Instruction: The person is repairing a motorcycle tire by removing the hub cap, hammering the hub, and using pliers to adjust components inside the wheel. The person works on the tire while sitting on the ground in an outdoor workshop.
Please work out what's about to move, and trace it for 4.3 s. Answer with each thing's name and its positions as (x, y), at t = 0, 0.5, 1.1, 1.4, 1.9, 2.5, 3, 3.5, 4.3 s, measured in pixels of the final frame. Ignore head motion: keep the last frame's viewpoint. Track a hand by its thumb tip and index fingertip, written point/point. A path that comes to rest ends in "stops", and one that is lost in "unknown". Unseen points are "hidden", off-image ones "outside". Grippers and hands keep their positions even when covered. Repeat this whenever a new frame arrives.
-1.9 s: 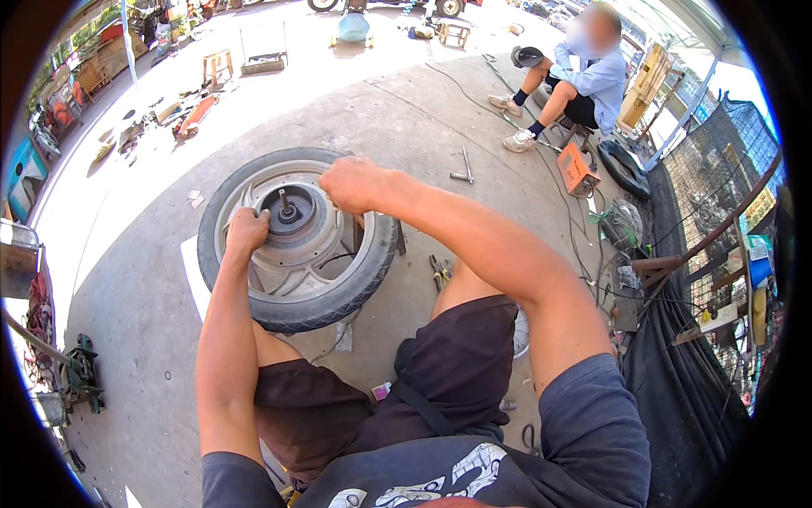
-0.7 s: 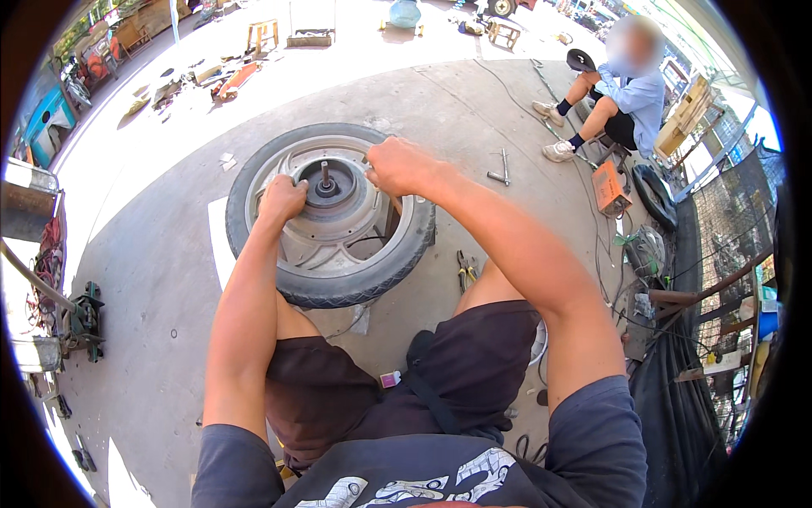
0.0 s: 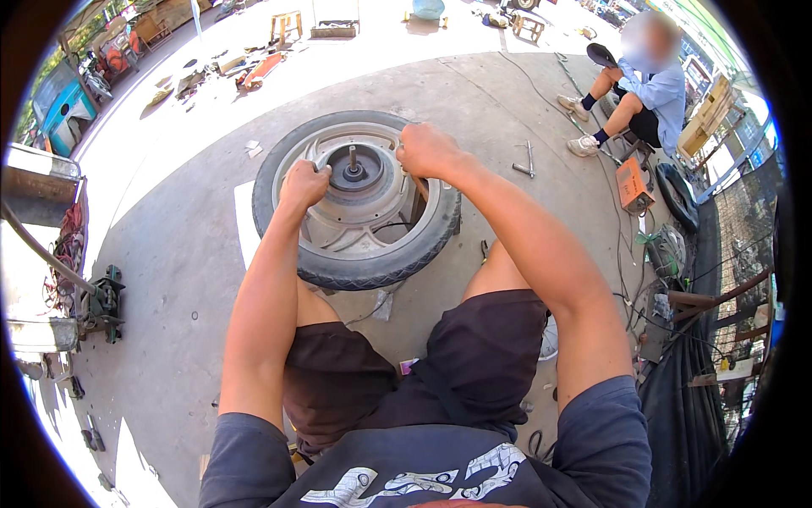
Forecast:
cream-handled screwdriver: (398, 147) (392, 145) (405, 150) (402, 153) (405, 151) (398, 156) (339, 197) (391, 158) (375, 188)
left hand: (329, 169)/(315, 179) (338, 159)/(325, 175) (353, 162)/(337, 175) (357, 167)/(338, 184) (364, 172)/(347, 186) (366, 174)/(349, 188) (367, 180)/(349, 187) (368, 169)/(362, 191) (362, 158)/(388, 187)
right hand: (407, 152)/(409, 156) (401, 158)/(401, 147) (393, 164)/(409, 150) (390, 166)/(404, 152) (392, 164)/(411, 154) (388, 168)/(401, 161) (340, 205)/(358, 202) (378, 169)/(390, 169) (375, 203)/(381, 198)

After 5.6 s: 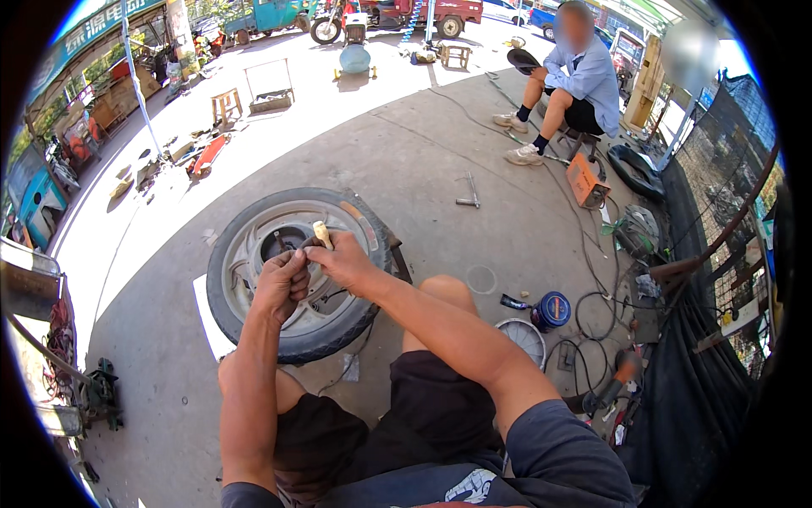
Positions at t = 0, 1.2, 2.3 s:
cream-handled screwdriver: (322, 236) (344, 220) (304, 250)
left hand: (301, 246)/(304, 263) (320, 271)/(317, 268) (309, 288)/(308, 283)
right hand: (309, 249)/(312, 256) (345, 201)/(338, 215) (295, 259)/(304, 251)

